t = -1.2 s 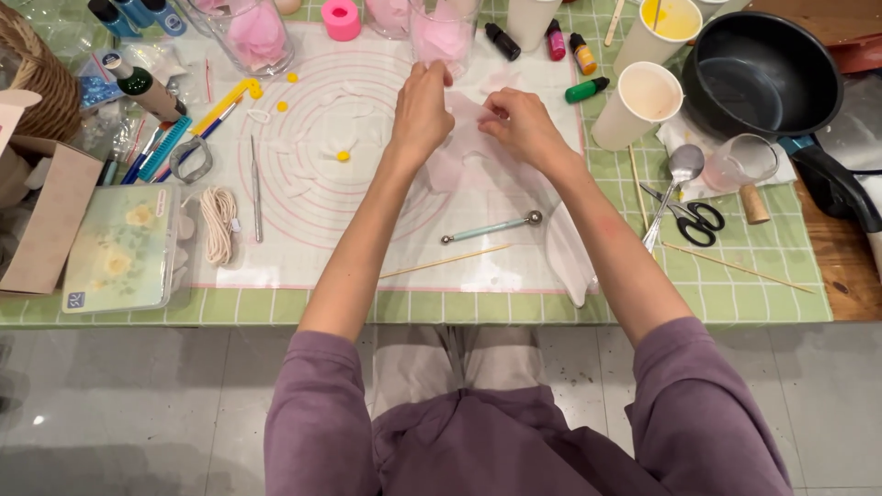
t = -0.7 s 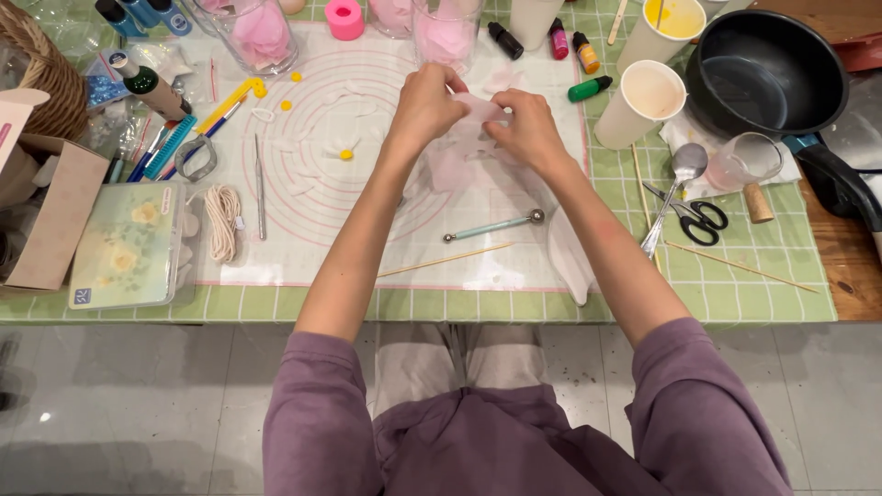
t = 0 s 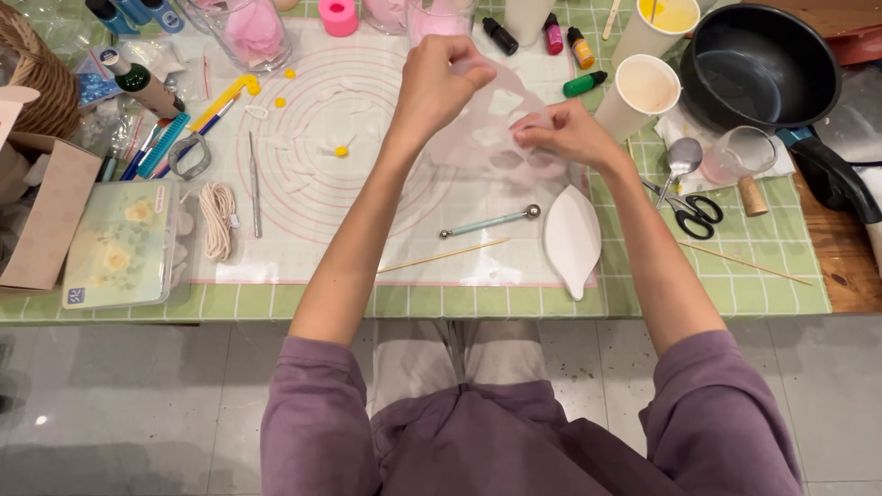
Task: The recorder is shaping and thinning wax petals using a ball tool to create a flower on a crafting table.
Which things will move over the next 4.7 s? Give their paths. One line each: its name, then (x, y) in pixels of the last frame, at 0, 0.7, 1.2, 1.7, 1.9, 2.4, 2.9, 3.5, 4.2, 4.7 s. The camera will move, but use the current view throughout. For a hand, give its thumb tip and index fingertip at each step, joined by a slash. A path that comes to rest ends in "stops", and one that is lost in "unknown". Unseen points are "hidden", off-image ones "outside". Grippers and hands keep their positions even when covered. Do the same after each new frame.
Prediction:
thin pale pink wax sheet with petal cutouts: (493, 127) (503, 100) (537, 79) (574, 109) (584, 113) (611, 104) (732, 120) (769, 160) (796, 172) (752, 153)
left hand: (488, 74)/(476, 71) (503, 35)/(495, 44) (479, 83)/(497, 66) (464, 115)/(473, 101) (482, 137)/(480, 133) (589, 89)/(600, 78) (722, 121)/(743, 102) (768, 162)/(797, 130) (802, 164)/(806, 153) (753, 144)/(763, 144)
right hand: (519, 140)/(514, 132) (510, 106)/(500, 87) (542, 63)/(528, 58) (618, 38)/(609, 96) (609, 68)/(601, 88) (684, 64)/(626, 54) (795, 93)/(723, 83) (801, 135)/(768, 120) (809, 154)/(809, 131) (748, 208)/(757, 195)

